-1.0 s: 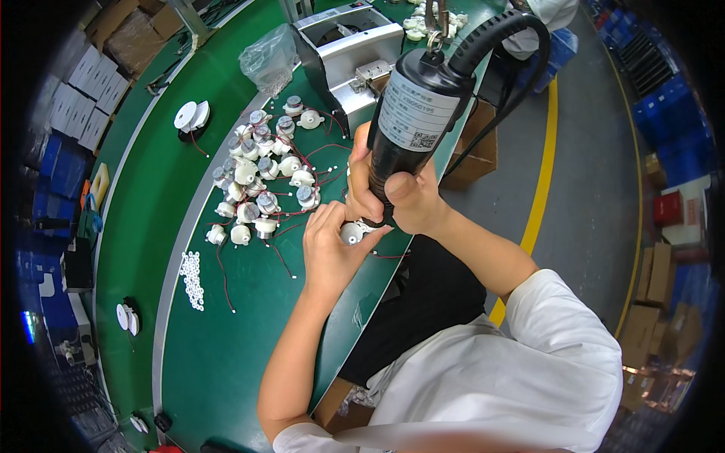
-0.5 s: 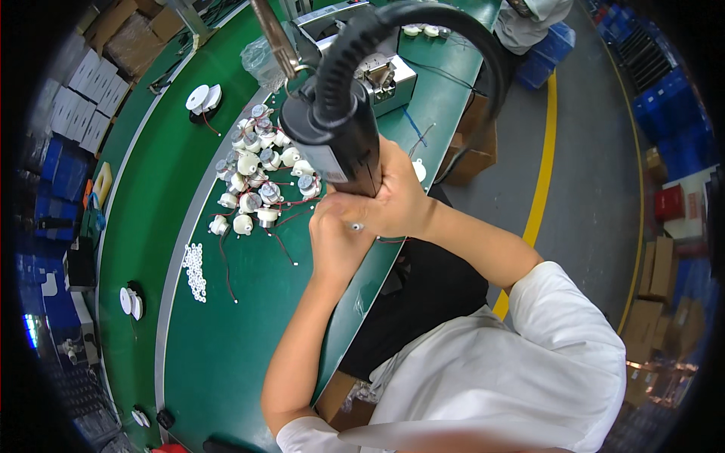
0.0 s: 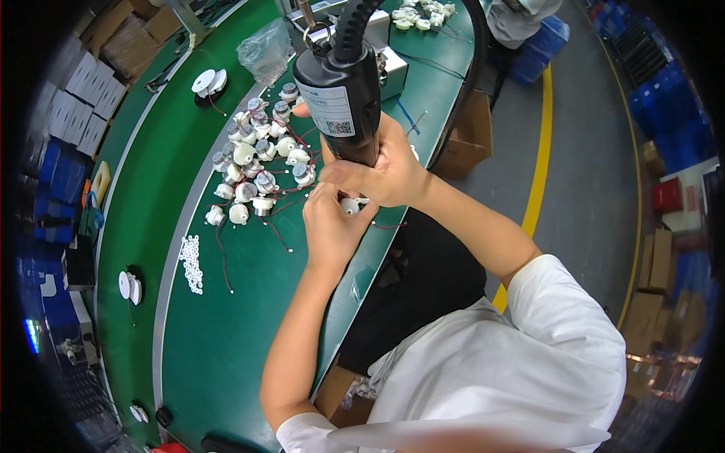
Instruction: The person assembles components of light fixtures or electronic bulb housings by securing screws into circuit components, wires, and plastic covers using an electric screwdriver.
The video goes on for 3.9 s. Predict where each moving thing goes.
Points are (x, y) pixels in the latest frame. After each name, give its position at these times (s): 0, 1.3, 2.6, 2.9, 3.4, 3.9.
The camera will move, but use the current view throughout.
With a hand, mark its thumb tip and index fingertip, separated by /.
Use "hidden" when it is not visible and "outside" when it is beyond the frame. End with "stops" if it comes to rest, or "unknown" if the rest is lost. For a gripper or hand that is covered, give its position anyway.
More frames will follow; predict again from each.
black electric screwdriver: (346, 113) (338, 122) (300, 200) (301, 231) (303, 155) (323, 52)
white round plastic housing with red wire: (351, 205) (367, 238) (336, 265) (329, 274) (324, 269) (315, 263)
left hand: (372, 202)/(351, 198) (382, 128)/(321, 26) (355, 262)/(345, 252) (350, 268)/(339, 259) (346, 270)/(330, 254) (330, 275)/(310, 259)
right hand: (317, 190)/(303, 109) (312, 194)/(304, 109) (299, 296)/(263, 240) (294, 315)/(251, 238) (272, 237)/(268, 167) (277, 102)/(305, 64)

